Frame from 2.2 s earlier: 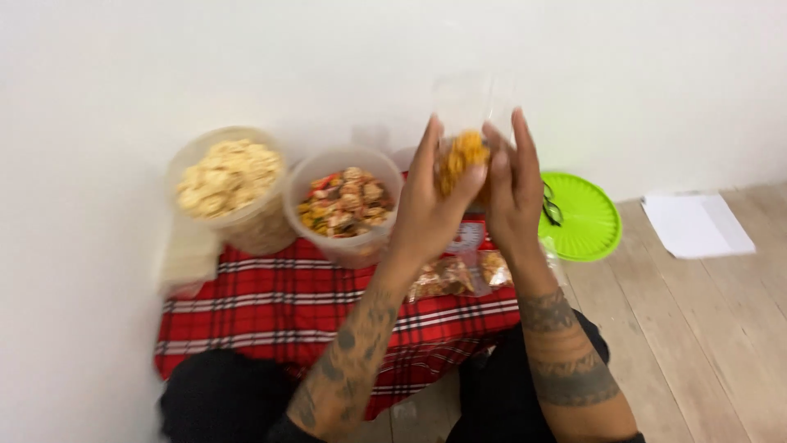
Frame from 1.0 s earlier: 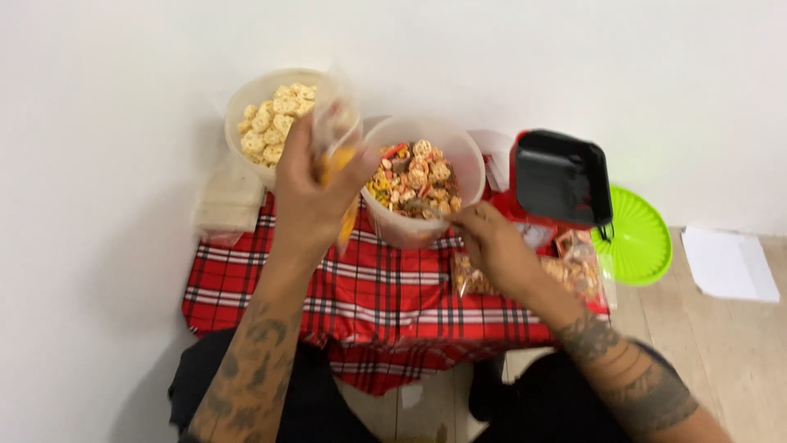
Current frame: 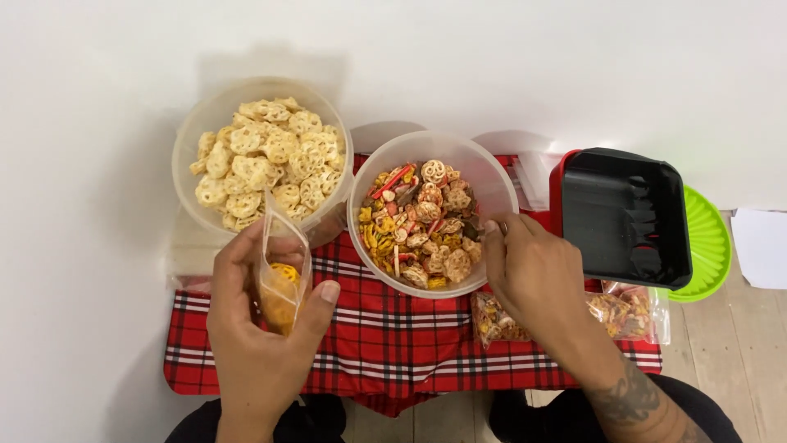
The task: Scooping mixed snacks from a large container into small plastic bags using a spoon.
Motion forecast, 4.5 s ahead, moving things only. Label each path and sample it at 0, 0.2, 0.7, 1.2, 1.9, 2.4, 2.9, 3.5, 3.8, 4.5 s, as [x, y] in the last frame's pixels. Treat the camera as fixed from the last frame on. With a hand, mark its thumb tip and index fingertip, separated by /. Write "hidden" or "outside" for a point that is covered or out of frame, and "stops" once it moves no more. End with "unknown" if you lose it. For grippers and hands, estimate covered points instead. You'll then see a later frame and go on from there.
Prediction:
small clear plastic bag of yellow snacks: [283, 271] [299, 265] [321, 262] [326, 265] [328, 263] [334, 261] [326, 261] [323, 260] [324, 263] [329, 262]
metal spoon: [482, 230] [475, 232] [506, 234] [490, 253] [517, 221] [471, 257] [475, 245] [492, 202] [449, 264] [475, 230]
left hand: [328, 283]/[266, 225] [345, 278]/[285, 218] [370, 275]/[309, 216] [373, 278]/[310, 219] [373, 278]/[313, 218] [377, 276]/[322, 218] [369, 274]/[310, 216] [368, 275]/[306, 216] [368, 276]/[305, 216] [373, 279]/[311, 217]
right hand: [495, 229]/[492, 234] [488, 227]/[487, 249] [525, 209]/[528, 209] [501, 229]/[483, 250] [539, 203]/[537, 204] [477, 240]/[476, 248] [492, 223]/[471, 231] [525, 217]/[498, 205] [467, 262]/[452, 253] [493, 227]/[478, 228]

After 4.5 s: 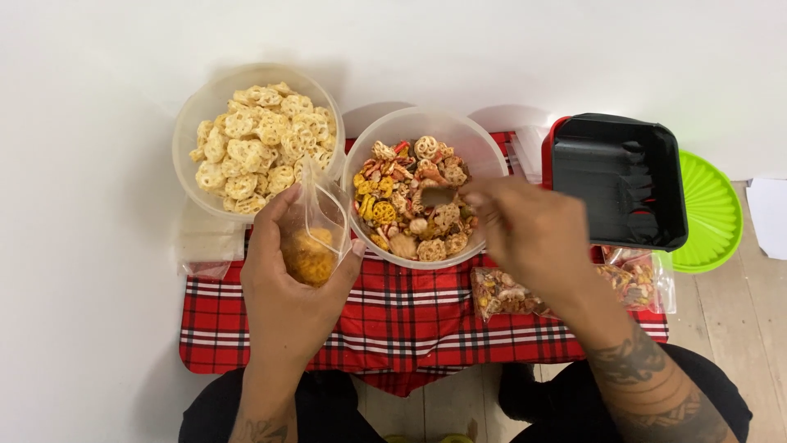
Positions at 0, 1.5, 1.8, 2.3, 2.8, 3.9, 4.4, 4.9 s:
metal spoon: [455, 194] [444, 161] [472, 189] [477, 186] [467, 213] [471, 169] [463, 193] [466, 216]
right hand: [477, 194]/[463, 196] [483, 193]/[475, 171] [514, 183]/[501, 177] [506, 187]/[483, 198] [475, 213]/[478, 219] [496, 184]/[488, 167] [489, 194]/[486, 181] [484, 193]/[475, 208]

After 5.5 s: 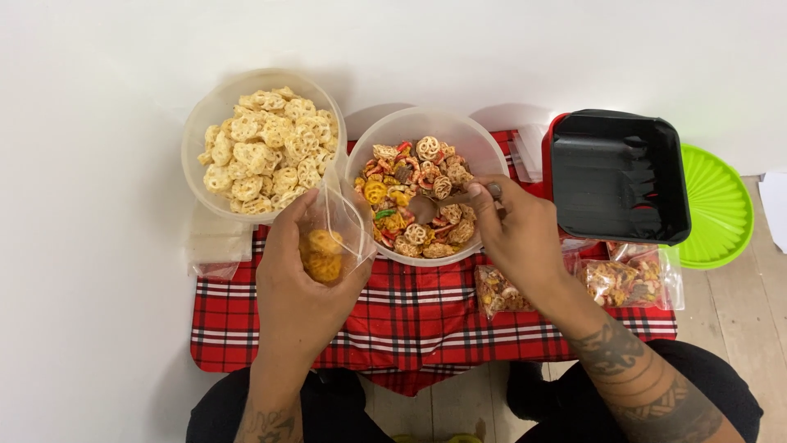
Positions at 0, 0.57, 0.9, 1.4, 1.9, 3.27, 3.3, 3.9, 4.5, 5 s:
small clear plastic bag of yellow snacks: [332, 234] [320, 242] [327, 246] [339, 246] [338, 247] [342, 248] [343, 248] [356, 255] [391, 257] [360, 242]
metal spoon: [453, 199] [436, 210] [448, 216] [467, 218] [455, 208] [435, 216] [435, 216] [473, 191] [440, 229] [464, 196]
left hand: [366, 263]/[313, 193] [352, 266]/[298, 203] [359, 269]/[308, 203] [364, 267]/[318, 200] [366, 271]/[319, 204] [366, 269]/[322, 204] [365, 270]/[322, 204] [389, 279]/[350, 221] [407, 283]/[377, 219] [396, 267]/[353, 206]
right hand: [474, 190]/[470, 183] [457, 203]/[455, 197] [472, 188]/[471, 190] [486, 185]/[489, 194] [482, 178]/[483, 187] [457, 201]/[456, 201] [457, 201]/[456, 202] [516, 156]/[508, 170] [467, 225]/[458, 217] [492, 178]/[492, 184]

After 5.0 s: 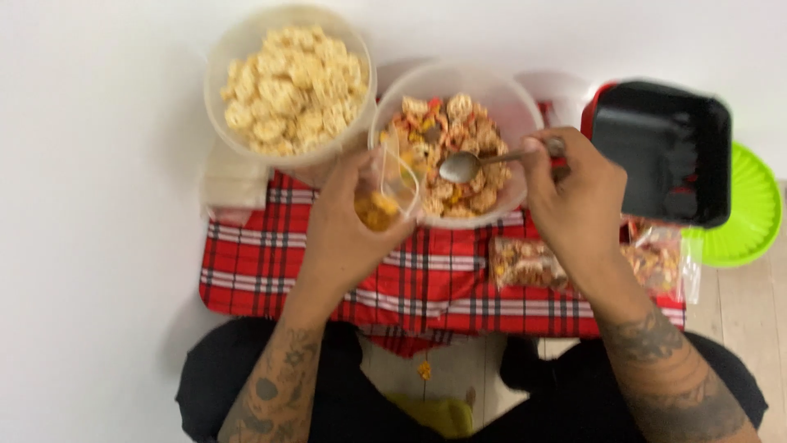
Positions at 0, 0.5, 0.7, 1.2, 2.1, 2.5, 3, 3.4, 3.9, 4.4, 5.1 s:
small clear plastic bag of yellow snacks: [385, 193] [365, 244] [360, 295] [344, 334] outside [376, 367] [364, 217] [373, 236] [368, 258] [381, 257] [402, 250]
metal spoon: [498, 158] [495, 182] [493, 183] [493, 183] [493, 183] [493, 183] [486, 170] [474, 165] [488, 187] [484, 188] [529, 183]
left hand: [419, 223]/[381, 155] [403, 278]/[366, 207] [390, 336]/[364, 253] [359, 425]/[345, 281] outside/[415, 429] [426, 382]/[369, 311] [412, 228]/[361, 176] [416, 258]/[357, 205] [410, 279]/[356, 227] [420, 279]/[369, 223] [432, 273]/[386, 215]
right hand: [532, 140]/[530, 146] [529, 201]/[551, 181] [542, 253]/[573, 235] [524, 276]/[537, 259] outside/[441, 433] [470, 377]/[487, 306] [501, 178]/[499, 166] [495, 179]/[483, 169] [526, 180]/[522, 173] [518, 171]/[511, 169] [595, 165]/[580, 167]

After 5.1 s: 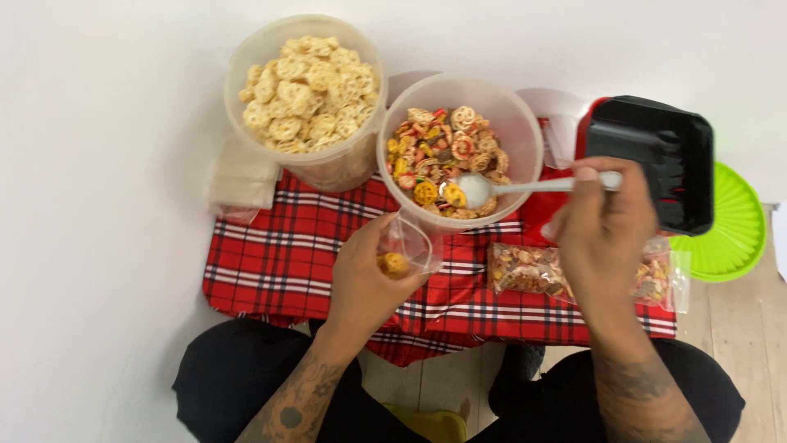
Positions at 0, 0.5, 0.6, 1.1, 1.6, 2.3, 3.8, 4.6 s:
small clear plastic bag of yellow snacks: [407, 249] [409, 281] [413, 287] [413, 294] [404, 298] [417, 299] [418, 257] [387, 224]
metal spoon: [529, 187] [458, 240] [474, 235] [462, 260] [460, 268] [475, 272] [495, 190] [498, 186]
left hand: [436, 271]/[393, 215] [440, 282]/[440, 229] [438, 286]/[453, 240] [428, 280]/[458, 262] [415, 279]/[454, 256] [449, 313]/[463, 272] [439, 282]/[420, 228] [434, 252]/[378, 179]
right hand: [590, 170]/[576, 173] [479, 233]/[479, 213] [512, 213]/[502, 207] [497, 245]/[486, 245] [487, 262]/[478, 265] [476, 264]/[467, 271] [507, 190]/[501, 190] [530, 180]/[518, 179]

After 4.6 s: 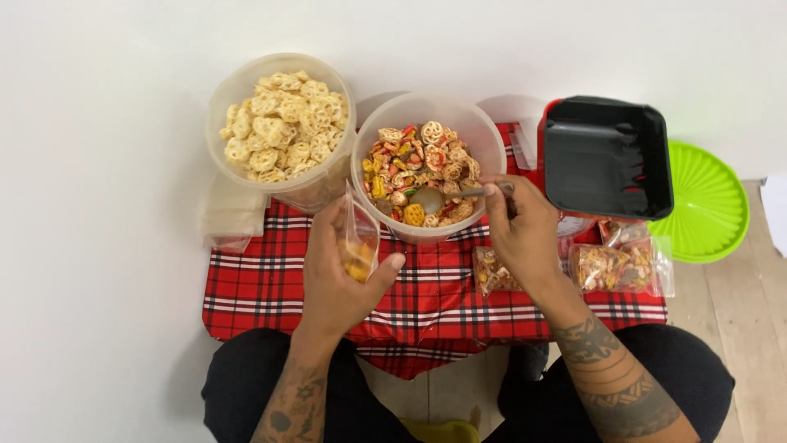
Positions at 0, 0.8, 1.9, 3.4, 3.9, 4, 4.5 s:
small clear plastic bag of yellow snacks: [358, 240] [368, 231] [376, 239] [377, 239] [391, 248] [396, 254] [403, 289]
metal spoon: [460, 194] [465, 193] [452, 199] [493, 189] [462, 229] [431, 253] [448, 262]
left hand: [404, 261]/[347, 199] [405, 245]/[359, 195] [410, 257]/[365, 202] [400, 259]/[361, 207] [401, 262]/[379, 215] [415, 269]/[390, 215] [417, 293]/[443, 241]
right hand: [492, 185]/[481, 185] [500, 181]/[490, 180] [477, 191]/[468, 188] [538, 181]/[524, 173] [504, 219]/[489, 213] [447, 255]/[433, 250] [473, 261]/[465, 267]

